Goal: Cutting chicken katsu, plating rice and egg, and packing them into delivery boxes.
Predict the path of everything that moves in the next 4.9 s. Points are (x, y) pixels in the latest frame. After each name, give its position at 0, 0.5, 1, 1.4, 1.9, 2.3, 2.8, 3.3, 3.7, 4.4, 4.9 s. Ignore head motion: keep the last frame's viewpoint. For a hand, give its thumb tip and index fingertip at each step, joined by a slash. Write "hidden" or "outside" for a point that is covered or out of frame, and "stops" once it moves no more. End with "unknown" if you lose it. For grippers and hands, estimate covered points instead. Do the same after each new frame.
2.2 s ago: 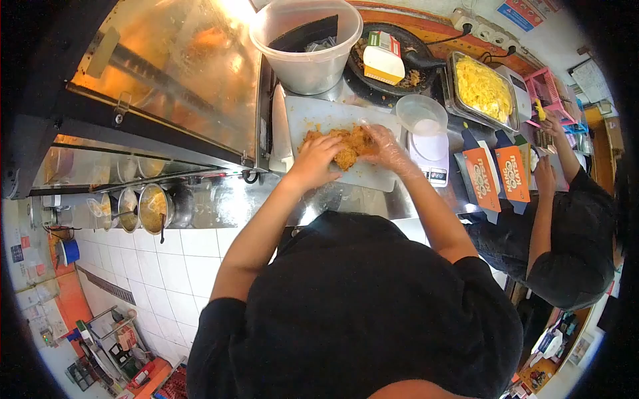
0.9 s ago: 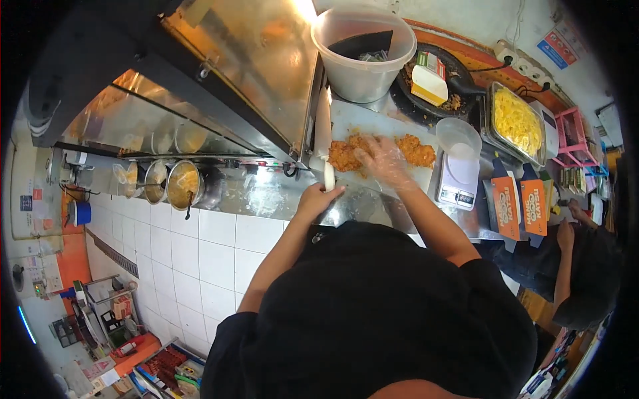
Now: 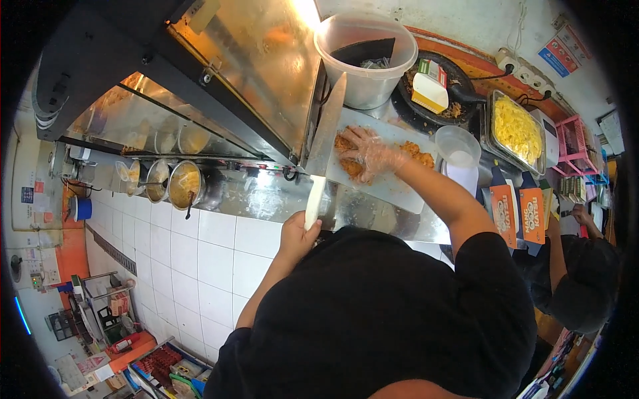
white-handled kitchen knife: (323, 150) (350, 153) (364, 153) (360, 152) (361, 164) (361, 162) (364, 165) (370, 158) (370, 160) (375, 157) (353, 166)
left hand: (319, 221)/(314, 220) (355, 228)/(346, 222) (344, 133)/(342, 125) (338, 138)/(334, 126) (366, 128)/(370, 117) (366, 119)/(370, 109) (370, 126)/(373, 121) (375, 120)/(376, 118) (375, 122)/(376, 119) (381, 122)/(381, 119) (364, 127)/(363, 122)
right hand: (360, 184)/(339, 150) (346, 182)/(348, 170) (376, 187)/(380, 182) (386, 185)/(390, 182) (382, 186)/(383, 189) (383, 183)/(385, 186) (381, 186)/(381, 188) (389, 178)/(390, 180) (388, 177)/(389, 179) (396, 175)/(397, 177) (376, 188)/(377, 188)

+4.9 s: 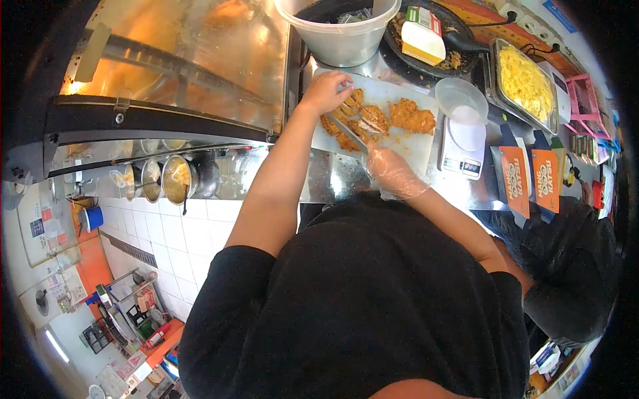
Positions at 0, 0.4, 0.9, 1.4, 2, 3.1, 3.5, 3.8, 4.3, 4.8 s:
white-handled kitchen knife: (346, 132) (344, 136) (413, 144) (410, 139) (423, 134) (401, 127) (396, 130) (397, 123) (355, 130) (355, 130)
breaded chicken katsu: (411, 117) (411, 117) (411, 117) (411, 117) (411, 117) (411, 117) (411, 117) (411, 117) (404, 112) (398, 102)
left hand: (353, 89)/(351, 83) (345, 92)/(345, 83) (441, 115)/(438, 112) (440, 116)/(440, 113) (455, 108)/(450, 103) (427, 103)/(422, 97) (419, 102)/(415, 97) (407, 79)/(407, 72) (274, 163)/(282, 158) (275, 172)/(287, 169)
right hand: (373, 155)/(374, 154) (364, 155)/(367, 157) (419, 170)/(421, 168) (420, 167)/(420, 166) (432, 164)/(433, 161) (414, 155)/(415, 150) (405, 157)/(406, 151) (405, 147)/(409, 146) (392, 117)/(408, 102) (385, 115)/(393, 100)

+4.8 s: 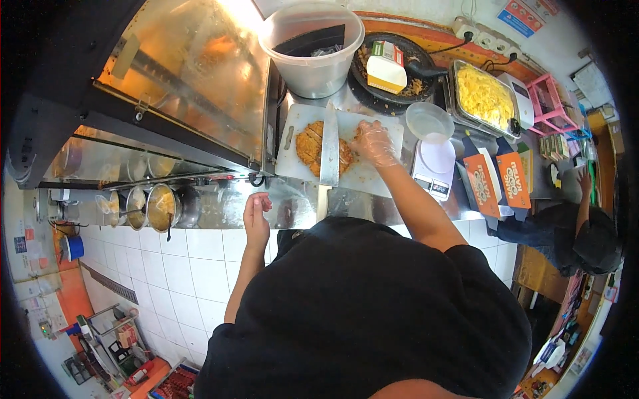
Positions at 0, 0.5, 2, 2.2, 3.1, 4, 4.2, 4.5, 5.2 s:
white-handled kitchen knife: (329, 160) (331, 154) (336, 109) stops
breaded chicken katsu: (367, 131) (379, 104) (389, 72) stops
breaded chicken katsu: (334, 158) (334, 158) (318, 153) (331, 149) (475, 166) stops
breaded chicken katsu: (310, 142) (310, 142) (310, 142) (310, 142) (310, 142) (306, 139) (345, 125) (533, 150) hidden
left hand: (256, 198)/(267, 195) (326, 208)/(314, 209) (294, 150)/(293, 137) (294, 177)/(296, 166) (318, 180)/(315, 168) (267, 210)/(268, 201) (280, 196)/(281, 187) (342, 180)/(342, 173) (453, 192)/(442, 145)
right hand: (356, 143)/(363, 129) (376, 96)/(376, 87) (314, 172)/(315, 146) (327, 158)/(332, 145) (488, 136)/(489, 129) (304, 153)/(302, 135) (337, 140)/(340, 118) (515, 153)/(523, 137) (485, 91)/(480, 65)

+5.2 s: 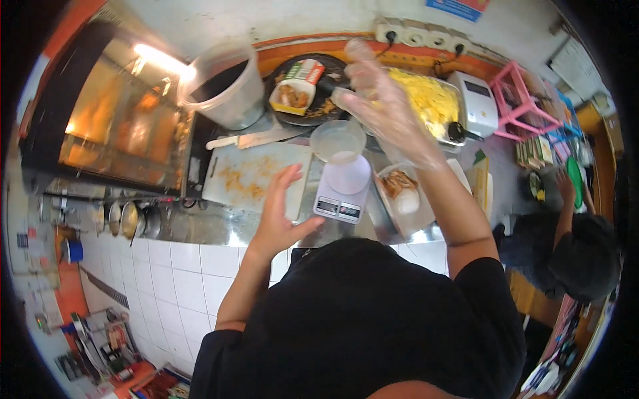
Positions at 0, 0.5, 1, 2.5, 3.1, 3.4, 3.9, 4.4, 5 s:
breaded chicken katsu: (293, 97) (293, 97) (485, 133) hidden hidden hidden hidden hidden hidden
small yellow paper food box: (296, 91) (311, 91) (475, 115) hidden hidden hidden hidden hidden hidden
sliding glass warmer door: hidden hidden hidden hidden (110, 181) (110, 181) (110, 181) (134, 148) (134, 147)
left hand: (317, 217)/(293, 169) (237, 214)/(231, 192) (293, 180)/(294, 159) (370, 223)/(360, 184) (196, 274)/(179, 260) (185, 265)/(172, 252) (131, 233)/(123, 227) (87, 158)/(93, 158) (82, 164)/(87, 160)
right hand: (350, 97)/(358, 67) (323, 114)/(330, 114) (495, 157)/(497, 165) (543, 184)/(542, 170) (271, 171)/(289, 135) (268, 163)/(273, 140) (227, 118)/(234, 105) (137, 182)/(148, 151) (83, 217)/(88, 217)

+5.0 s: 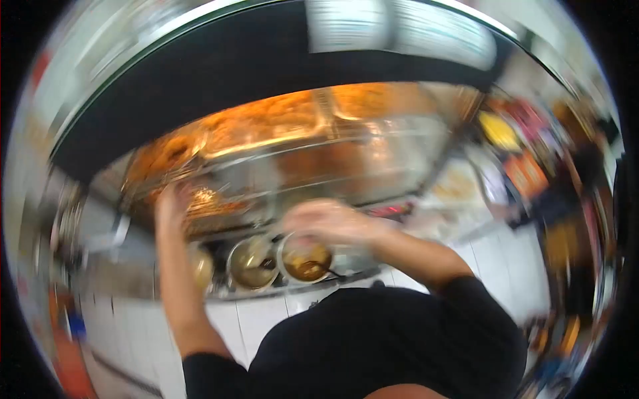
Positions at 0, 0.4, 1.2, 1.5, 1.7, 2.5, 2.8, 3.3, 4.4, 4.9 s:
square steel pan with black ladle: hidden (190, 188) (276, 290) (410, 276) (464, 251) (463, 182) stops
left hand: (181, 172)/(190, 168) (151, 195)/(157, 195) (247, 333)/(252, 328) (368, 312)/(367, 318) (425, 278)/(424, 282) (439, 208)/(437, 217) (435, 194)/(430, 200) (470, 210)/(460, 208) unknown
right hand: (313, 223)/(303, 229) (203, 190)/(203, 208) (306, 293)/(302, 286) (421, 287)/(417, 278) (465, 265)/(462, 263) (474, 195)/(468, 197) (509, 185)/(505, 186) (485, 181)/(482, 174) unknown

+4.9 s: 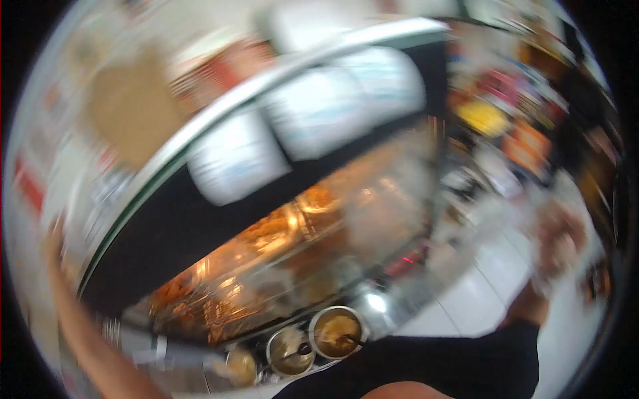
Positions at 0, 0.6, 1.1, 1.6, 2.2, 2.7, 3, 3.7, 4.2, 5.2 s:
small clear plastic cup: hidden hidden (496, 230) (495, 171) hidden hidden hidden hidden hidden hidden

